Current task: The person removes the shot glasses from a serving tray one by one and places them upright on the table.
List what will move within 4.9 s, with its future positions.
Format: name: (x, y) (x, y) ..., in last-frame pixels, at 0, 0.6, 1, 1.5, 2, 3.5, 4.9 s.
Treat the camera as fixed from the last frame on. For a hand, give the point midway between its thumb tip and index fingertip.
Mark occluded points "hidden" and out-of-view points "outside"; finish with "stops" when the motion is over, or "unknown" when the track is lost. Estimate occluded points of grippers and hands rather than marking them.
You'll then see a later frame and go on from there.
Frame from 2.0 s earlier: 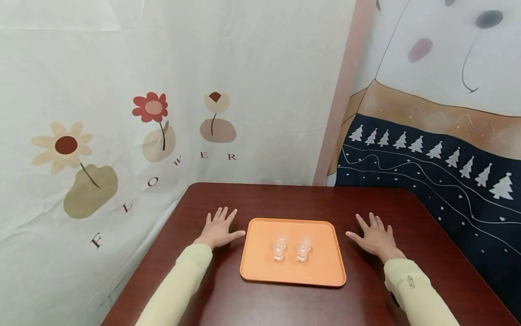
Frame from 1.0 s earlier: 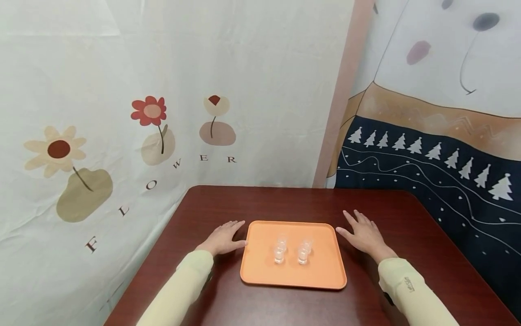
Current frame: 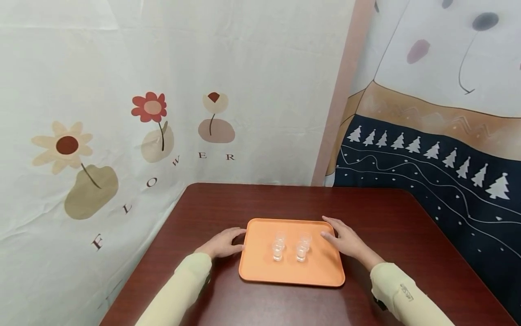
clear shot glass: (304, 244) (304, 244) (304, 244) (307, 241) (307, 239) (345, 215) (346, 219)
right hand: (315, 225) (306, 233) (304, 238) (300, 241) (300, 240) (341, 215) (345, 214)

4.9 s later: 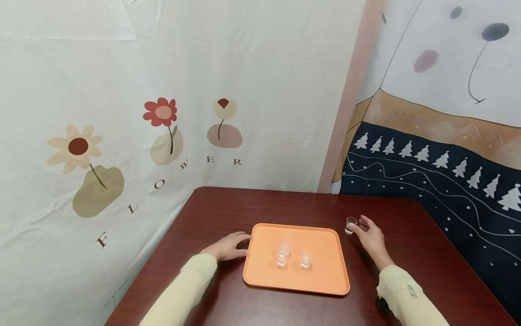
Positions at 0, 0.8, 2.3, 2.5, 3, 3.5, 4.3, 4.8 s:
clear shot glass: (305, 260) (305, 260) (306, 260) (307, 258) (313, 245) (324, 235) (349, 229) (356, 230)
right hand: (351, 221) (342, 221) (297, 257) (297, 257) (304, 245) (316, 233) (342, 227) (350, 228)

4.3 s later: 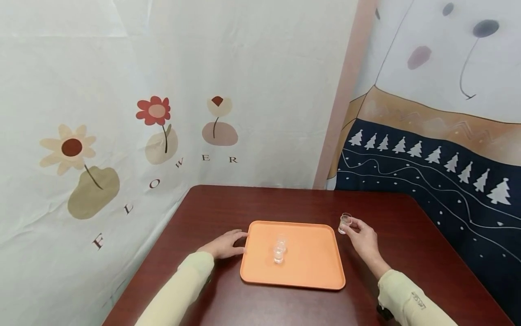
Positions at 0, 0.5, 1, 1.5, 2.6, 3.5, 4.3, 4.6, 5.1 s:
right hand: (338, 224) (346, 224) (345, 227) (344, 229) (340, 207) (291, 240) (275, 252) (272, 254) (270, 254)

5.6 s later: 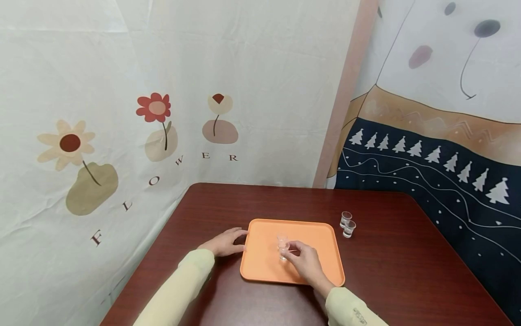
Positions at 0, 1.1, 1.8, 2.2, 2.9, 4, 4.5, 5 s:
clear shot glass: (284, 253) (336, 229) (352, 236) stops
right hand: (276, 250) (329, 228) (349, 234) (348, 236) (350, 231) (319, 221) (298, 230) (282, 236)

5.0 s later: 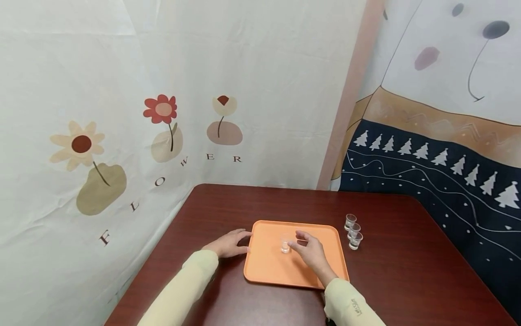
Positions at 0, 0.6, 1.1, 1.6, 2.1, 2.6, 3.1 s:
clear shot glass: (286, 245) (286, 244) (288, 243) (298, 236) (317, 236) (336, 238) (354, 246)
right hand: (285, 237) (278, 241) (280, 240) (290, 233) (309, 233) (329, 235) (349, 243)

